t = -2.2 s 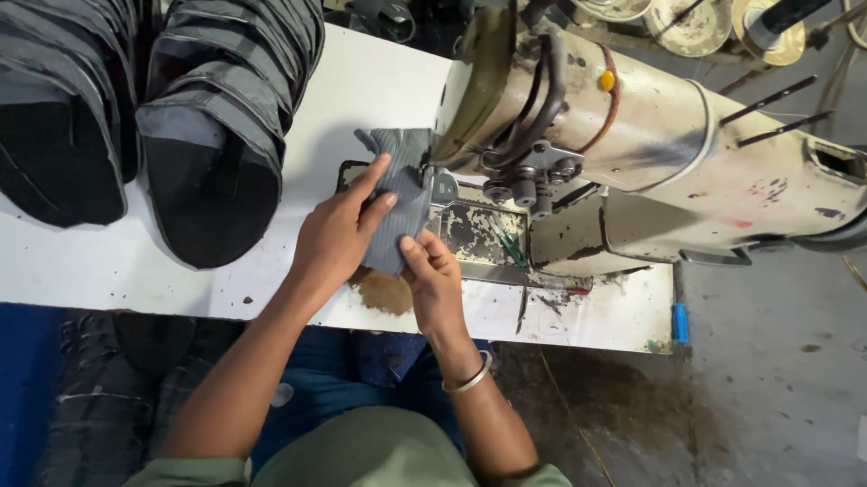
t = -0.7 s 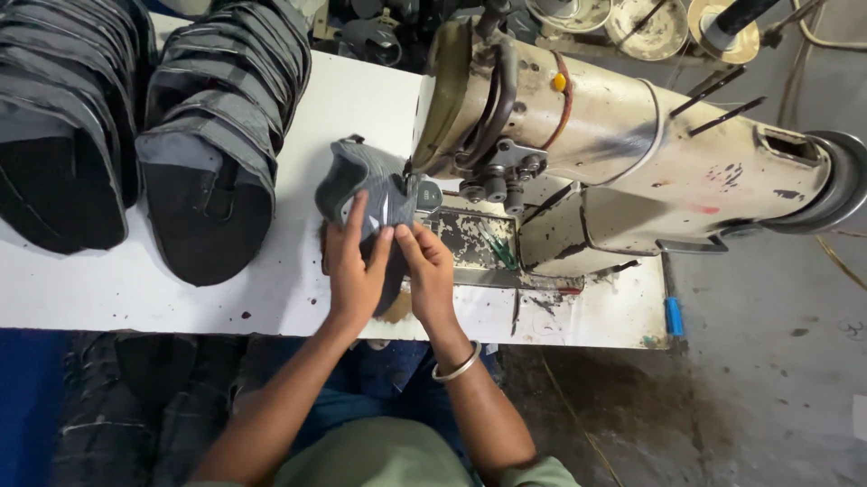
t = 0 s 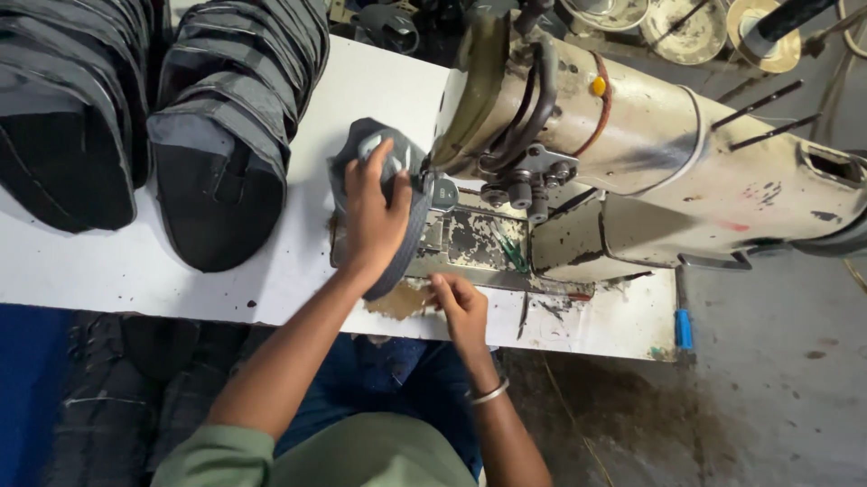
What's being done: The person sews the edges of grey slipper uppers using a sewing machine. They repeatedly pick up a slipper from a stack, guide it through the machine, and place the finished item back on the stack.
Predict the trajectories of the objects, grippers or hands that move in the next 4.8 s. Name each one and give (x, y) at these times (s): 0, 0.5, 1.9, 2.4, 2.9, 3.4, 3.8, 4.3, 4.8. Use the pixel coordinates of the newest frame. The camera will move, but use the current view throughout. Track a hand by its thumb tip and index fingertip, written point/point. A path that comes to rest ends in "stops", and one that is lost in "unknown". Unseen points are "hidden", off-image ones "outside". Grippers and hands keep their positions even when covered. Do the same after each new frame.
grey slipper upper: (389, 200) (397, 178) (397, 178) (397, 178) (397, 178) (397, 178) (397, 178) (397, 178) (445, 72)
grey slipper upper: (217, 189) (217, 189) (308, 311) (339, 312) (354, 230) (406, 205) (404, 205) (402, 199) (408, 195)
left hand: (404, 176)/(386, 141) (407, 128)/(407, 106) (347, 386)/(338, 362) (363, 370)/(342, 321) (419, 296)/(404, 255) (412, 235)/(414, 196) (409, 223)/(411, 185) (415, 232)/(415, 188) (414, 229)/(417, 186)
right hand: (437, 280)/(429, 279) (431, 294)/(434, 301) (345, 390)/(344, 346) (381, 343)/(377, 333) (418, 259)/(426, 246) (447, 256)/(460, 243) (636, 265)/(650, 270) (474, 255)/(511, 219) (477, 185)/(479, 173)

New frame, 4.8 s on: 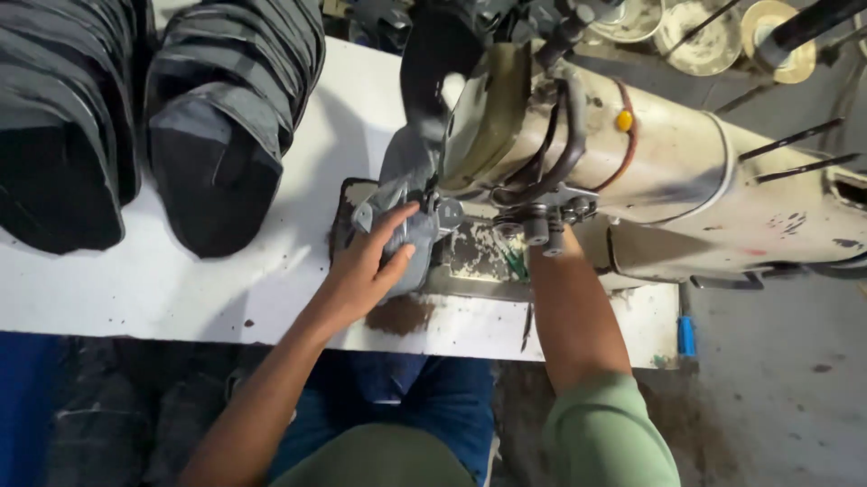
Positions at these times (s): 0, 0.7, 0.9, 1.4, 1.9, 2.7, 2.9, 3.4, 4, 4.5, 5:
grey slipper upper: (438, 70) outside outside hidden hidden hidden hidden hidden hidden hidden hidden
grey slipper upper: (402, 219) (405, 207) (391, 192) (401, 262) (398, 257) (401, 216) (395, 212) (386, 217) (379, 222) (379, 228) (386, 190)
left hand: (409, 247)/(411, 201) (418, 240)/(423, 199) (399, 243)/(397, 199) (389, 292)/(396, 255) (388, 254)/(395, 220) (380, 236)/(378, 202) (387, 266)/(391, 230) (401, 230)/(397, 184) (400, 251)/(383, 220) (407, 220)/(389, 179) (409, 149)/(418, 136)
right hand: (472, 186)/(475, 174) (491, 123)/(486, 128) (496, 156)/(486, 165) (429, 249)/(415, 235) (425, 254)/(410, 230) (404, 266)/(391, 265) (406, 258)/(395, 254) (412, 255)/(399, 255) (416, 243)/(401, 232) (423, 251)/(407, 237) (411, 300)/(400, 304)

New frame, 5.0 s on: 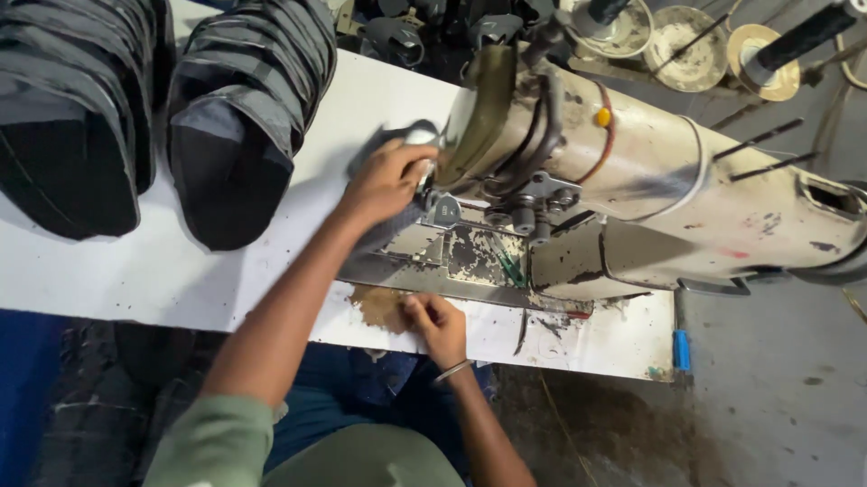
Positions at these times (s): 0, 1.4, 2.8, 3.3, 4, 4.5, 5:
grey slipper upper: (396, 183) (474, 238) (474, 238) (474, 238) (469, 248) (422, 62) hidden
grey slipper upper: (230, 173) (295, 338) (394, 216) (399, 214) (403, 213) (403, 207) (401, 201)
left hand: (418, 153)/(427, 142) (336, 386)/(324, 383) (415, 271)/(414, 227) (409, 235)/(408, 192) (416, 246)/(416, 205) (416, 238)/(418, 196) (407, 258)/(398, 214)
right hand: (415, 298)/(404, 303) (361, 354)/(380, 311) (436, 252)/(445, 249) (653, 270)/(683, 280) (445, 255)/(473, 210) (473, 198)/(487, 172) (502, 187)/(515, 173)

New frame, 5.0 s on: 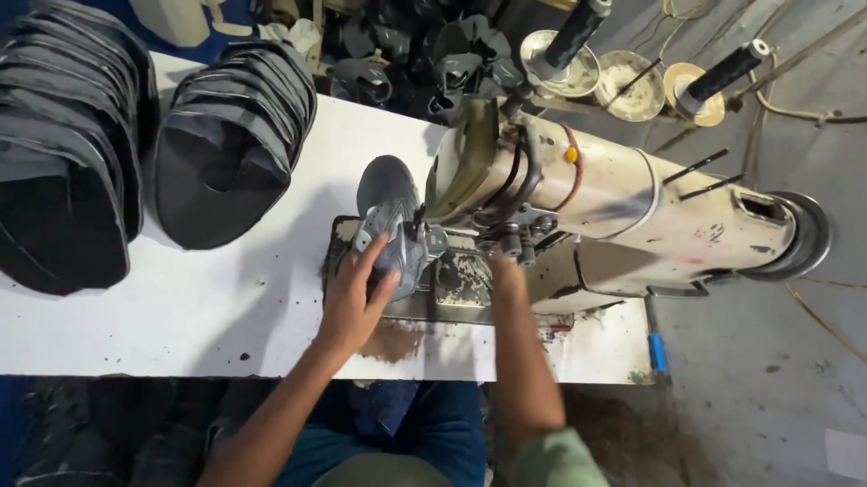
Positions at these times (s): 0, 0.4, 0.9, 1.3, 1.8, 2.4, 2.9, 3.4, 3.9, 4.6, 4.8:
grey slipper upper: (390, 227) (397, 246) (394, 263) (397, 249) (393, 230) (384, 236) (384, 247) (386, 237) (378, 231) stops
grey slipper upper: (221, 179) (221, 179) (221, 179) (221, 179) (221, 179) (221, 179) (221, 179) (221, 179) (227, 173) (226, 276) (222, 302)
shorter stack of slipper uppers: (236, 142) (236, 142) (236, 142) (236, 142) (236, 142) (236, 142) (236, 142) (236, 142) (245, 137) (232, 222) (232, 249)
left hand: (398, 280)/(388, 239) (393, 316)/(401, 280) (384, 287)/(384, 246) (389, 257)/(388, 217) (388, 271)/(388, 238) (399, 247)/(394, 211) (404, 263)/(390, 228) (399, 198)/(403, 185) (288, 161)/(260, 157) (305, 247)/(267, 242) (301, 268)/(265, 267)
right hand: (481, 211)/(492, 198) (430, 278)/(417, 269) (416, 277)/(405, 260) (399, 296)/(389, 288) (412, 280)/(402, 272) (411, 282)/(399, 273) (419, 271)/(406, 259) (414, 299)/(397, 302) (377, 323)/(382, 326) (383, 330)/(390, 341) (383, 333)/(390, 343)

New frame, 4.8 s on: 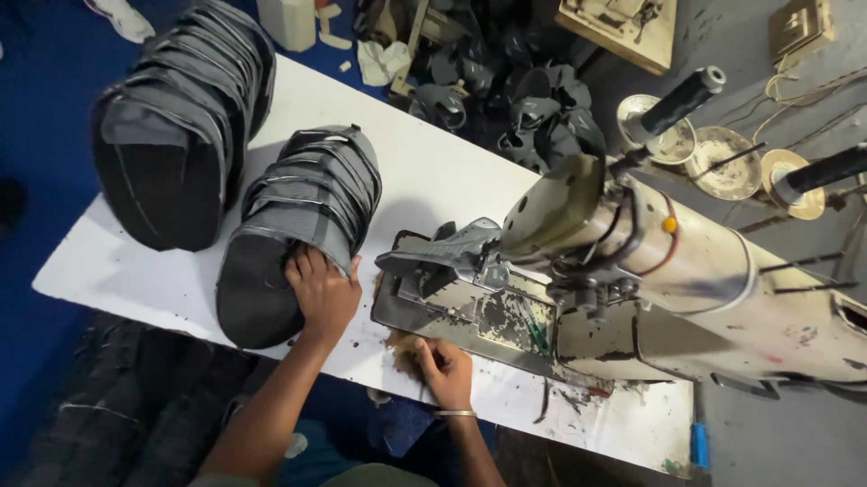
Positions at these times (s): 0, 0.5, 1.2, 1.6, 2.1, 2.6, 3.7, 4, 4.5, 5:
grey slipper upper: (278, 277) (325, 351) (386, 366) (390, 340) (469, 263) (473, 275) (466, 268) (473, 248) (463, 295) (467, 289)
shorter stack of slipper uppers: (302, 230) (314, 206) stops
left hand: (356, 259)/(323, 251) (370, 391)/(365, 370) (391, 422)/(367, 361) (417, 411)/(429, 383) (464, 311)/(467, 268) (461, 282)/(463, 250) (462, 293)/(466, 260) (457, 305)/(459, 265) (435, 328)/(436, 287) (446, 288)/(443, 244)
right hand: (419, 342)/(423, 353) (445, 346)/(446, 339) (400, 394)/(407, 383) (428, 378)/(423, 363) (475, 293)/(496, 303) (670, 355)/(692, 374) (525, 253)/(526, 246) (536, 285)/(507, 298) (467, 317)/(463, 291) (457, 311)/(452, 287)

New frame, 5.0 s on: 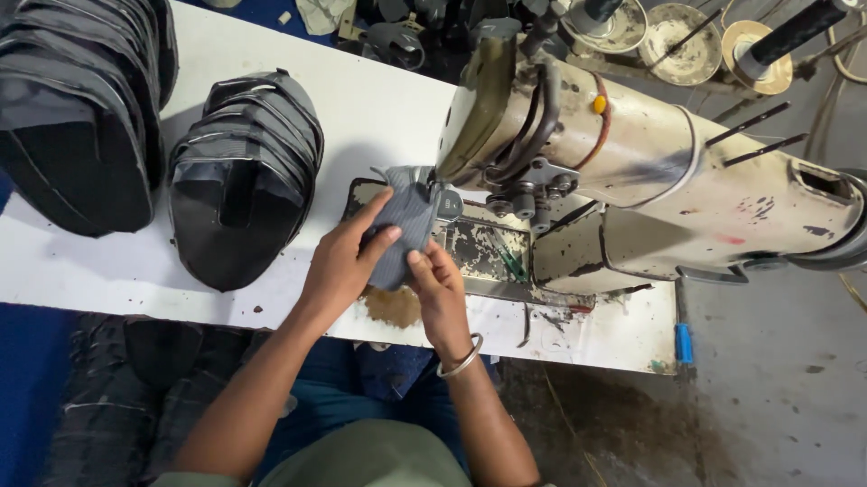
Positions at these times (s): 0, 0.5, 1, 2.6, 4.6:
grey slipper upper: (404, 223) (404, 202) (397, 193) (418, 170) (388, 198)
left hand: (396, 232)/(388, 190) (396, 225)/(395, 190) (400, 236)/(398, 193) (433, 177)/(453, 154) unknown
right hand: (416, 255)/(409, 233) (412, 257)/(401, 252) (427, 232)/(415, 229) (411, 305)/(410, 309) outside

